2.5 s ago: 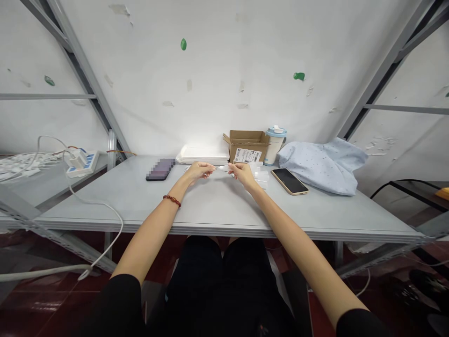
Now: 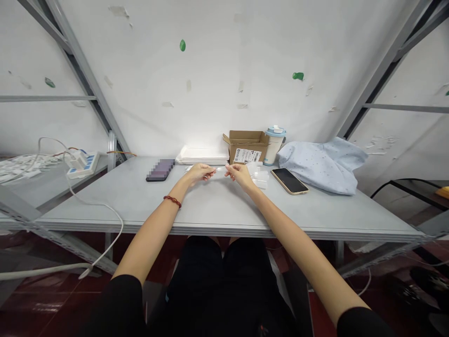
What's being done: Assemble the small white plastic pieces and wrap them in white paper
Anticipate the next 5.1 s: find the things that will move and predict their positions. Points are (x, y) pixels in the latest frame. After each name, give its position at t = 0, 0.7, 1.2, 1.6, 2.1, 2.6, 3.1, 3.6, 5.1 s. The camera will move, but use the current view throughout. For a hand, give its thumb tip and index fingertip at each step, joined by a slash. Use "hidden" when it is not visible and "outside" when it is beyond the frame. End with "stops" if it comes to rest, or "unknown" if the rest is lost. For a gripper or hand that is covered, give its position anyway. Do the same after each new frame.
small white plastic piece in wrapper: (220, 169) (219, 168) (203, 163) (196, 167) (197, 167) (197, 167) hidden hidden hidden
left hand: (219, 169)/(214, 174) (216, 165)/(213, 171) (198, 162)/(193, 164) (192, 172)/(188, 172) (190, 171)/(190, 171) (191, 167)/(191, 168) (203, 166)/(202, 169) (218, 175)/(214, 176) (218, 171)/(214, 174)
right hand: (224, 164)/(227, 172) (224, 163)/(228, 174) (227, 170)/(227, 171) (230, 177)/(228, 170) (229, 177)/(228, 174) (230, 172)/(228, 168) (229, 169)/(227, 168) (229, 161)/(230, 172) (226, 162)/(230, 174)

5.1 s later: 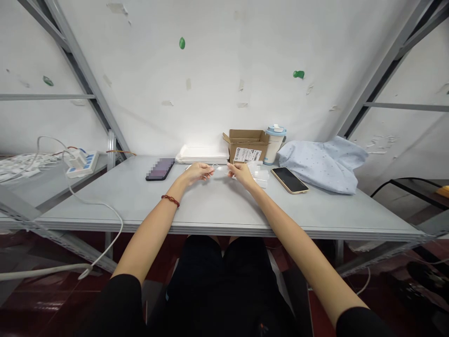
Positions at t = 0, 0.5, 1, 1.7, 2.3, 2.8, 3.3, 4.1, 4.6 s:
small white plastic piece in wrapper: (221, 168) (221, 170) (220, 172) (221, 173) (221, 171) (220, 170) (213, 165) (199, 165) (199, 165)
left hand: (218, 170)/(214, 173) (220, 172)/(214, 174) (220, 174)/(215, 176) (220, 174)/(215, 177) (219, 171)/(214, 175) (219, 170)/(215, 173) (211, 165)/(206, 169) (191, 166)/(189, 165) (191, 164)/(192, 163)
right hand: (226, 161)/(230, 173) (226, 165)/(229, 176) (225, 168)/(228, 178) (224, 166)/(229, 178) (225, 163)/(229, 176) (224, 163)/(229, 177) (230, 164)/(231, 171) (235, 178)/(232, 173) (237, 177)/(233, 175)

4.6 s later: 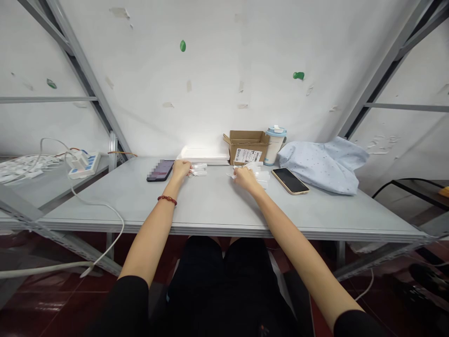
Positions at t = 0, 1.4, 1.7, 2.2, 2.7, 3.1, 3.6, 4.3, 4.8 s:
small white plastic piece in wrapper: (234, 176) (222, 173) (221, 173) (221, 173) (221, 175) (221, 176) (220, 175) (220, 170) (222, 171)
left hand: (192, 165)/(192, 164) (218, 172)/(213, 174) stops
right hand: (238, 178)/(234, 176) (225, 172)/(224, 173) (224, 173)/(223, 173) (224, 173)/(224, 173) (224, 174)/(224, 175) (224, 173)/(224, 175) (222, 173)/(223, 174) (226, 171)/(226, 174) (228, 172)/(228, 175)

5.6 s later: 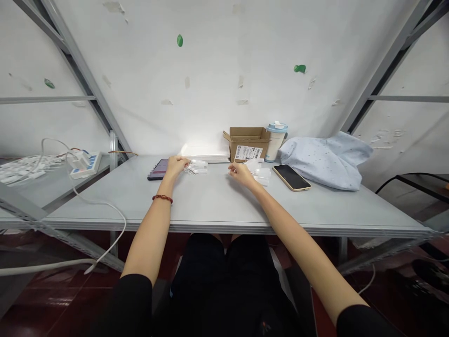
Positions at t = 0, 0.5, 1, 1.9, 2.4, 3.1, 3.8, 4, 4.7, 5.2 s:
left hand: (190, 160)/(189, 163) (190, 167)/(191, 168) (195, 165)/(194, 167) (204, 167)/(205, 170) (216, 167)/(218, 164) (217, 162)/(215, 165) (219, 166)/(215, 169) stops
right hand: (230, 172)/(227, 170) (236, 175)/(232, 171) (238, 175)/(234, 175) (235, 175)/(231, 173) (228, 168)/(228, 170) (220, 173)/(224, 175) (223, 170)/(225, 172) (222, 174)/(225, 173) stops

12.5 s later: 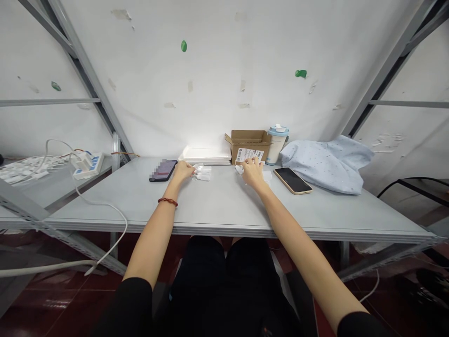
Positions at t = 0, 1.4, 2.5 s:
small white plastic piece in wrapper: (239, 168) (226, 164) (226, 165)
left hand: (195, 171)/(194, 172) (219, 168)/(216, 171) (221, 170)/(217, 172)
right hand: (247, 171)/(240, 167) (233, 161)/(233, 163) (231, 160)/(233, 165)

